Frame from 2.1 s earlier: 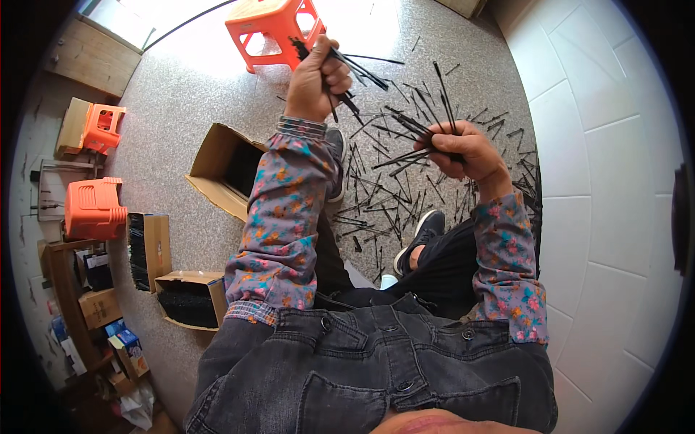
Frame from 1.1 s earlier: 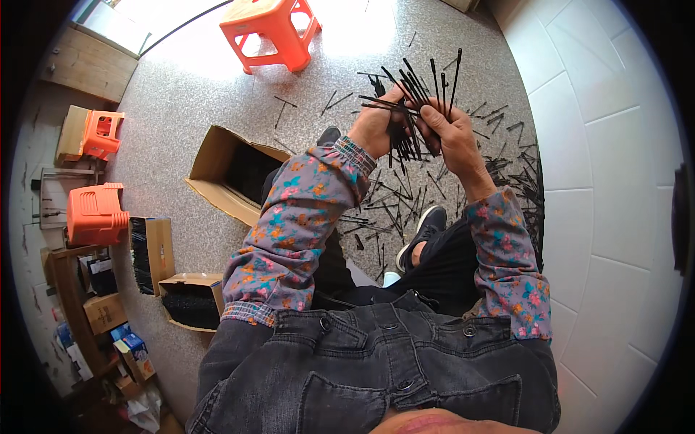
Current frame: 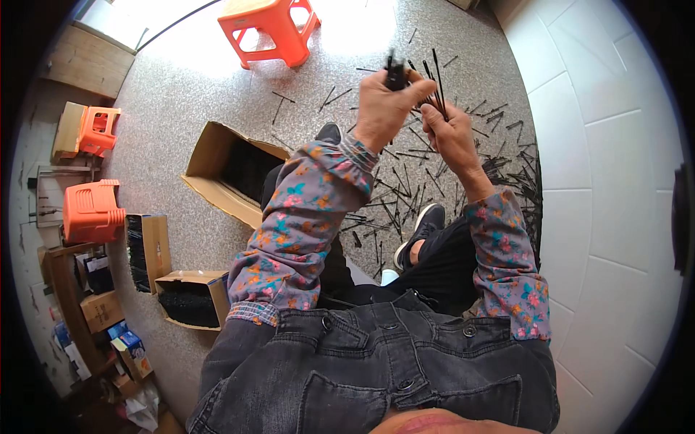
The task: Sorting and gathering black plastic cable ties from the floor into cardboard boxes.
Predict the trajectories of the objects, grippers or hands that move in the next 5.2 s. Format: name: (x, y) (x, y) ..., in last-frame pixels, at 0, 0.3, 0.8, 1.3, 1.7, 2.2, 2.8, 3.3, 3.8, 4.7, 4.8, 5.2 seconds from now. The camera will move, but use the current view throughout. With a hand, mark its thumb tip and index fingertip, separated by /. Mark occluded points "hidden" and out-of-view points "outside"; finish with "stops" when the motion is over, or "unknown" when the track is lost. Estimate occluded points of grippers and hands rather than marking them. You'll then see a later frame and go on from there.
bundle of black cable ties: (396, 80) (402, 80) (334, 78) (351, 95) (376, 121) (402, 135) (400, 151) (409, 152) (419, 163) (394, 113) (402, 117) (397, 113)
small fan of black cable ties: (435, 95) (433, 94) (438, 90) (441, 87) (446, 90) (440, 91) (422, 118) hidden hidden hidden hidden hidden
left hand: (428, 82)/(422, 85) (434, 84)/(429, 87) (332, 38)/(341, 50) (368, 59)/(361, 69) (397, 84)/(396, 101) (417, 92)/(426, 135) (419, 98)/(436, 146) (435, 140)/(442, 157) (446, 152)/(452, 161) (394, 78)/(390, 79) (408, 86)/(400, 85) (406, 82)/(393, 78)
right hand: (426, 106)/(420, 112) (423, 109)/(419, 119) (443, 98)/(431, 105) (444, 99)/(435, 103) (448, 102)/(436, 104) (446, 104)/(436, 112) (428, 131)/(430, 131) (471, 99)/(447, 104) (462, 95)/(410, 102) (428, 112)/(399, 113) (430, 110)/(401, 108) (433, 108)/(402, 103)

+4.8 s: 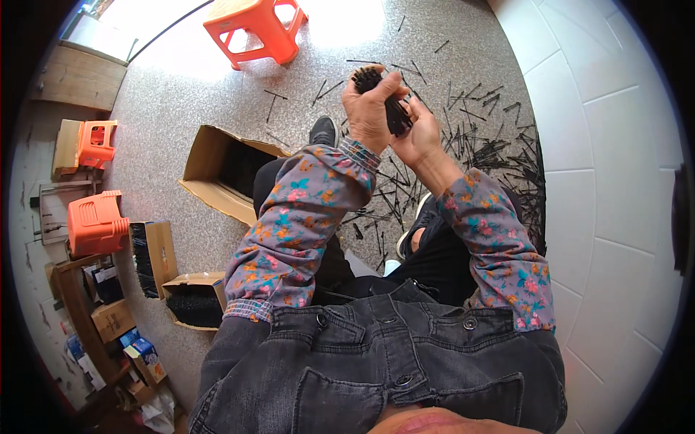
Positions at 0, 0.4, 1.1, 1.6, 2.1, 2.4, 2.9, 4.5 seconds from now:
bundle of black cable ties: (389, 104) (383, 100) (379, 101) (395, 98) (366, 87) (234, 98) (245, 156) hidden
left hand: (390, 72)/(383, 72) (388, 68)/(375, 66) (382, 66)/(387, 72) (418, 98)/(411, 104) (388, 87)/(375, 95) (255, 93)/(249, 97) (254, 167)/(241, 166) (275, 194)/(267, 192)
right hand: (418, 95)/(388, 96) (421, 93)/(389, 91) (379, 138)/(386, 146) (391, 144)/(401, 148) (385, 148)/(382, 148) (392, 130)/(389, 132) (390, 138)/(390, 143) (389, 145)/(390, 149)

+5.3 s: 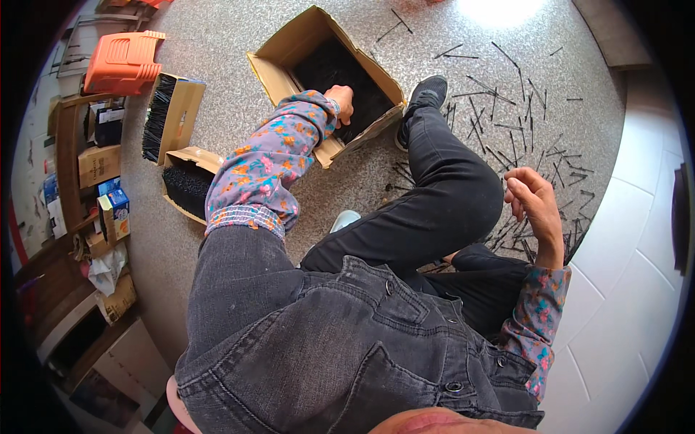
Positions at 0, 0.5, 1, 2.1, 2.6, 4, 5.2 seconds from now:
thick bunch of black cable ties: hidden hidden hidden hidden hidden (542, 215) (530, 176)
left hand: (345, 122)/(342, 115) (346, 116)/(342, 107) (340, 117)/(331, 105) (349, 120)/(336, 94) (344, 68)/(327, 55) (505, 244)/(529, 225) (495, 257)/(520, 235)

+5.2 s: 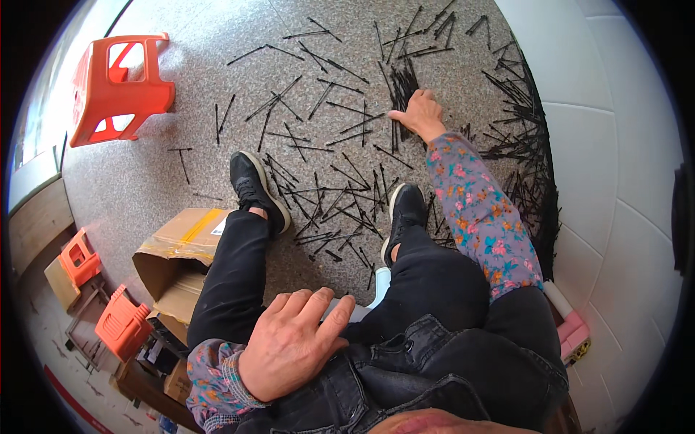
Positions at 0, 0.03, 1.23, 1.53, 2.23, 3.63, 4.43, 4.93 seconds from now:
thick bunch of black cable ties: (404, 95) (405, 95) (411, 174) (289, 255) (407, 253) (333, 264) (235, 310) (289, 293)
left hand: (340, 348)/(351, 302) (340, 348)/(352, 303) (227, 246)/(161, 190) (147, 164)/(188, 131) (351, 155)/(330, 127) (252, 223)/(355, 219) (308, 319)/(302, 315) (333, 311)/(334, 289)
right hand: (396, 103)/(425, 95) (395, 104)/(423, 95) (422, 155)/(407, 148) (313, 245)/(318, 228) (331, 199)/(349, 181) (269, 214)/(289, 204) (268, 337)/(236, 267) (266, 321)/(252, 286)

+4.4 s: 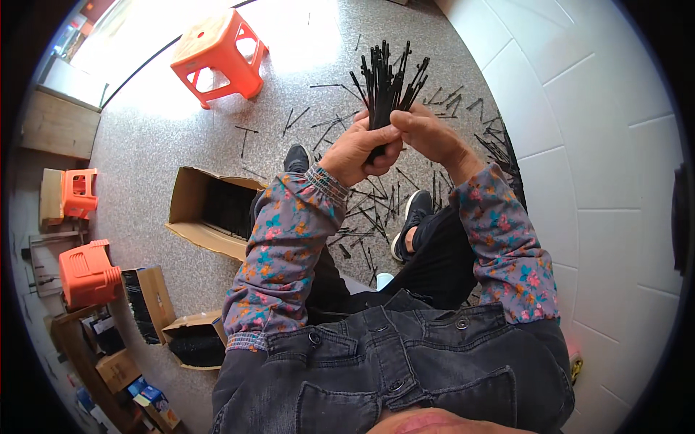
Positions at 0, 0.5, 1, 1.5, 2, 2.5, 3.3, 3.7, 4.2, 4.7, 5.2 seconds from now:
thick bunch of black cable ties: (383, 100) (405, 103) (391, 106) (393, 99) (400, 90) (415, 87) (416, 88) (411, 89) (412, 89) (411, 93) (402, 95)
left hand: (401, 130)/(391, 140) (405, 146)/(403, 144) (336, 97)/(377, 99) (359, 78)/(347, 78) (378, 86)/(376, 80) (381, 84)/(381, 76) (363, 68)/(364, 72) (377, 83)/(371, 77) (369, 92)/(370, 80) (340, 63)/(342, 62) (372, 82)/(368, 84)
right hand: (391, 115)/(370, 108) (383, 122)/(366, 126) (363, 117)/(354, 123) (375, 119)/(383, 132) (387, 101)/(385, 111) (402, 91)/(395, 99) (400, 96)/(399, 103) (396, 100)/(393, 105) (397, 96)/(397, 103) (396, 100)/(396, 106) (387, 111)/(387, 113)

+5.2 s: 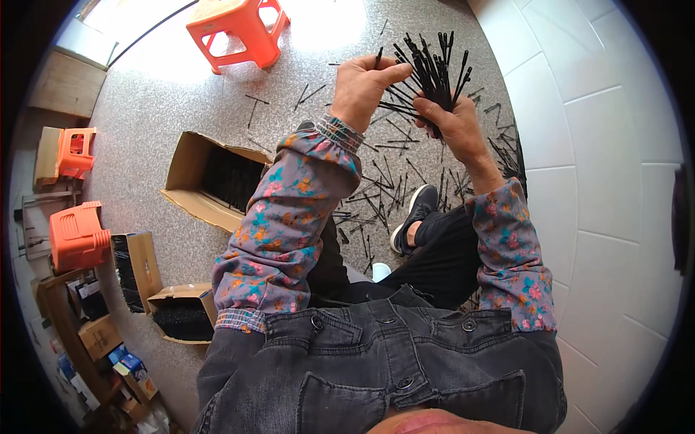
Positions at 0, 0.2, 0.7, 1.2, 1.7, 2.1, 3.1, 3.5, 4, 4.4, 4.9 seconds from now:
small bunch of black cable ties: (377, 63) (370, 61) (323, 66) (358, 58) (328, 72) (374, 89) (350, 74) (349, 76) (325, 61) (359, 56) (378, 59)
left hand: (408, 68)/(403, 70) (400, 64)/(396, 64) (329, 31)/(334, 33) (392, 55)/(385, 61) (330, 31)/(335, 41) (404, 63)/(400, 74) (369, 39)/(380, 45) (372, 42)/(383, 49) (340, 34)/(352, 41) (394, 57)/(389, 61) (405, 69)/(397, 73)
right hand: (418, 101)/(417, 102) (420, 102)/(418, 102) (424, 97)/(420, 99) (422, 100)/(418, 102) (430, 99)/(421, 108) (432, 101)/(422, 119) (425, 105)/(422, 123) (423, 104)/(422, 120) (417, 105)/(421, 117) (414, 106)/(419, 120) (409, 112)/(415, 122)

